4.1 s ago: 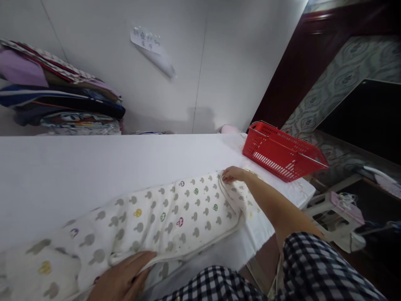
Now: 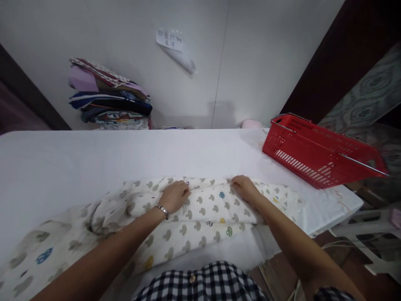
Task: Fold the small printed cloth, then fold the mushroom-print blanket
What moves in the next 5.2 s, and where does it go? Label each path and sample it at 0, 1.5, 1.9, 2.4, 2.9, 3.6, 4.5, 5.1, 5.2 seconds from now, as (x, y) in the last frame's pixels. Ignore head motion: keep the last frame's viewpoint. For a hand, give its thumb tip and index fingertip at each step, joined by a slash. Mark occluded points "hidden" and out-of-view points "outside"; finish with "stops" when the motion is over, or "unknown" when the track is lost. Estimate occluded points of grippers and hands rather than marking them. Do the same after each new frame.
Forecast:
white mushroom-print blanket: (150, 220) (147, 222) (149, 225) (146, 222) (143, 219) (151, 212) (157, 207) (160, 205) (160, 204)
left hand: (189, 192)/(187, 195) (192, 191)/(194, 191) (191, 191)/(192, 192) (204, 192)/(202, 189) (211, 190)/(210, 188) (214, 187)/(211, 189) (211, 187)/(209, 189) stops
right hand: (234, 184)/(233, 187) (235, 183)/(233, 186) (232, 185)/(229, 185) (225, 187)/(222, 185) (223, 183)/(221, 185) (221, 187)/(220, 186) (257, 179)/(257, 180) (264, 176)/(262, 174) (264, 176)/(262, 173)

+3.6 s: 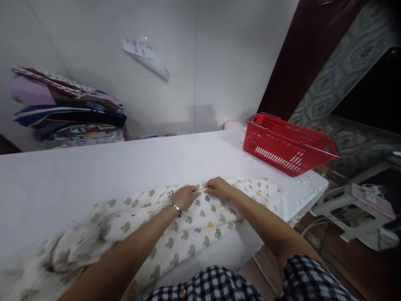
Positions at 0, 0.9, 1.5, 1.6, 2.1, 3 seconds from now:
white mushroom-print blanket: (132, 232) (139, 226) (142, 223) stops
right hand: (207, 191)/(206, 191) (240, 178)/(240, 179) (245, 174)/(244, 172) (246, 173)/(245, 171) (247, 173)/(246, 171) (244, 172)/(244, 172)

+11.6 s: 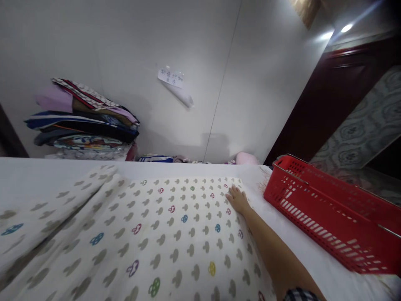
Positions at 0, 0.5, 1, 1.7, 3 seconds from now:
white mushroom-print blanket: (138, 238) (136, 238) (106, 272) (110, 278) (117, 270)
right hand: (227, 196)/(229, 190) (239, 205)/(241, 197) (278, 254)/(276, 241) (303, 300)/(300, 292) (276, 241)/(275, 239)

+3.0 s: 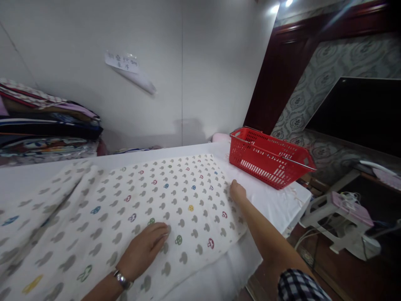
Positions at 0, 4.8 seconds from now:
white mushroom-print blanket: (116, 222) (121, 212)
left hand: (167, 237)/(171, 235) (159, 238)/(163, 235)
right hand: (232, 185)/(233, 185) (207, 183)/(210, 175)

